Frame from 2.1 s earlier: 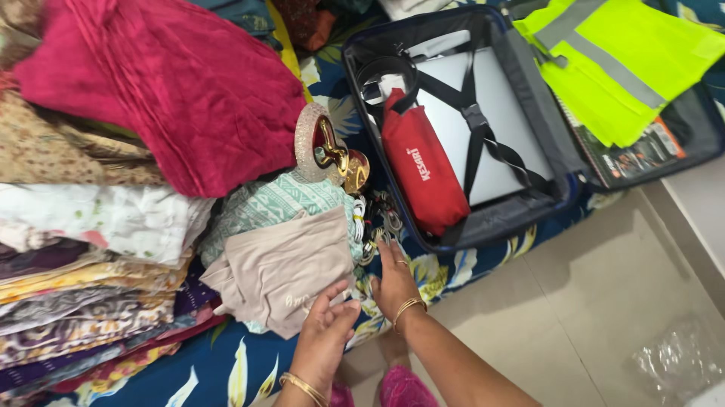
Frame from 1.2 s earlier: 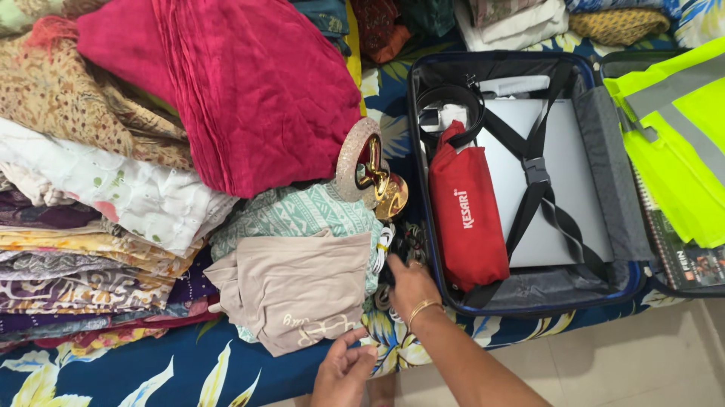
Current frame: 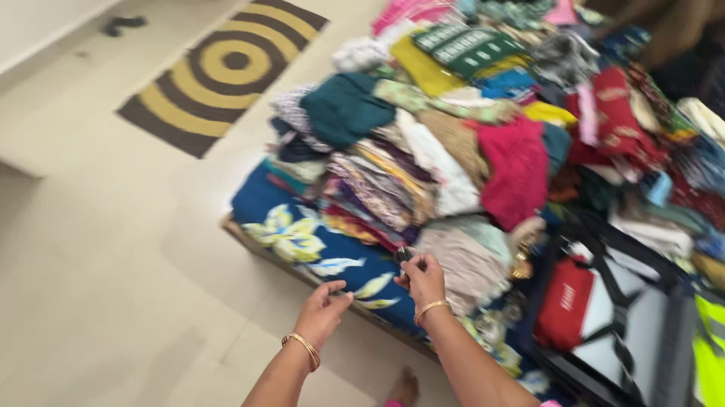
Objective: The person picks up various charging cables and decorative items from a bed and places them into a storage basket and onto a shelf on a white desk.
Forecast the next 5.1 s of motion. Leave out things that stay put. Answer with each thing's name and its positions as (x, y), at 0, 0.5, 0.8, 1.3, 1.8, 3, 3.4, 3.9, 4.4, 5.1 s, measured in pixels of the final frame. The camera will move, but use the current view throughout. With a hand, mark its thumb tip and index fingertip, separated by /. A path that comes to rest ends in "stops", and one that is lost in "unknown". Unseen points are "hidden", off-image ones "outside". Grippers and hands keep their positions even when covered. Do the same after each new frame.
coiled black cable with red tie: (403, 257) (123, 211) outside outside outside outside outside outside outside outside
left hand: (350, 293)/(346, 283) (102, 298)/(111, 291) outside outside outside outside outside outside outside outside
right hand: (403, 260)/(410, 262) (172, 208)/(182, 200) (17, 184)/(29, 176) outside outside outside outside outside outside outside

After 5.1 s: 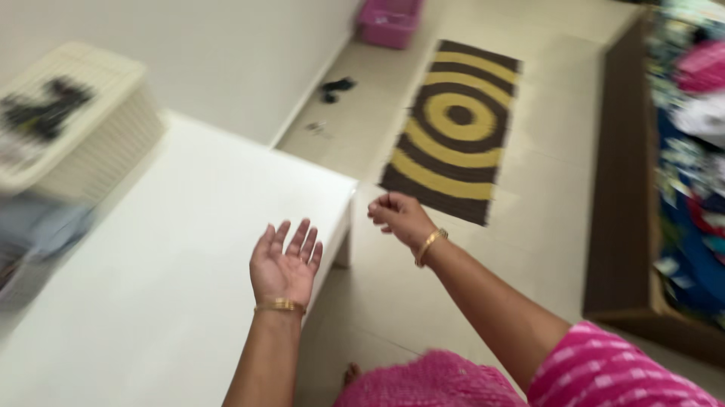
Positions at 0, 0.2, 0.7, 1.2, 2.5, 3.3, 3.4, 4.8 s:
left hand: (270, 229)/(287, 222) (363, 230)/(376, 230) (669, 295)/(655, 297) outside outside outside outside outside
right hand: (371, 206)/(371, 209) (482, 235)/(474, 243) outside outside outside outside outside outside

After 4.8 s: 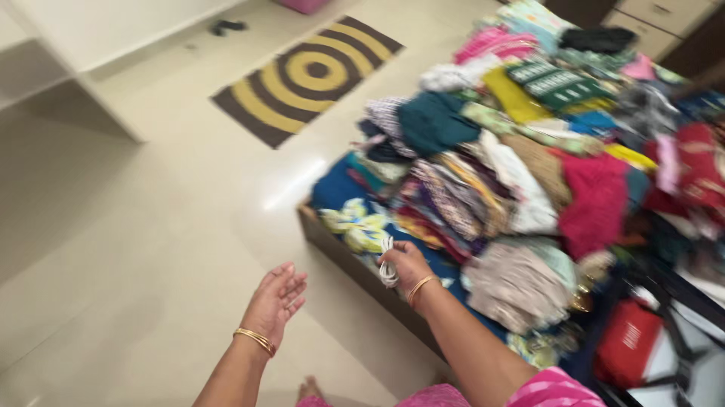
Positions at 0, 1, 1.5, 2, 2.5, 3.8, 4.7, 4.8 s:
coiled grey-white cable: (387, 262) (107, 71) outside outside outside outside outside outside
left hand: (290, 266)/(293, 263) outside outside outside outside outside outside outside
right hand: (381, 255)/(387, 245) (125, 78)/(130, 85) outside outside outside outside outside outside

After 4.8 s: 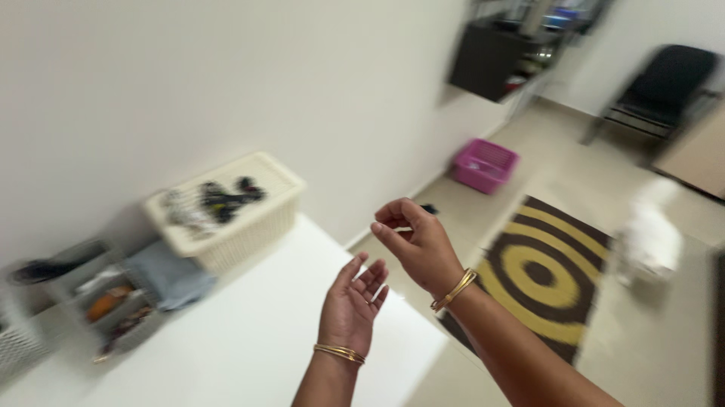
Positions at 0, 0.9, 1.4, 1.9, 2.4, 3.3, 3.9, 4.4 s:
left hand: (355, 259)/(367, 254) outside outside outside outside outside outside outside
right hand: (374, 226)/(378, 219) outside outside unknown

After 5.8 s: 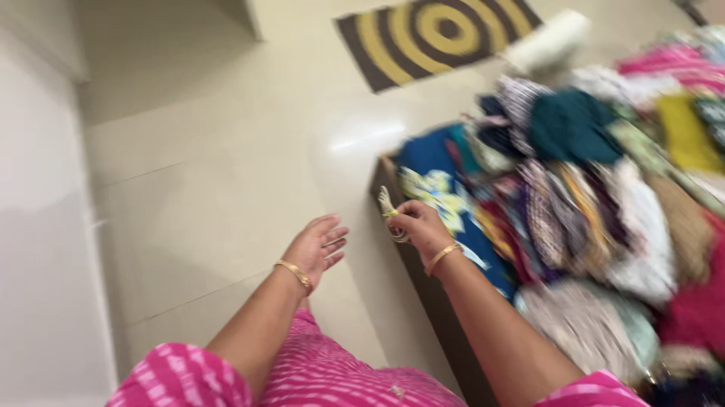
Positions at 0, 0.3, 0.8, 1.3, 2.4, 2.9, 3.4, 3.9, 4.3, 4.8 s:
coiled beige cable with yellow tie: (391, 214) (276, 151) (206, 3) outside outside outside outside outside outside outside
left hand: (336, 217)/(338, 214) (223, 164)/(233, 166) (171, 45)/(181, 54) outside outside outside outside outside outside outside
right hand: (390, 220)/(394, 217) (286, 156)/(290, 155) (223, 16)/(226, 14) outside outside outside outside outside outside outside

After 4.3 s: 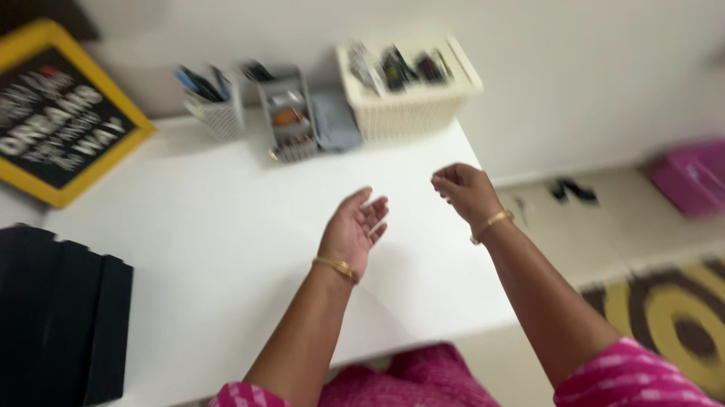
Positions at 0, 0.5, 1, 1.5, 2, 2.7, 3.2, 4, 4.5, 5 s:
left hand: (367, 193)/(372, 195) (434, 285)/(435, 279) outside unknown
right hand: (432, 177)/(433, 179) (535, 354)/(521, 345) unknown

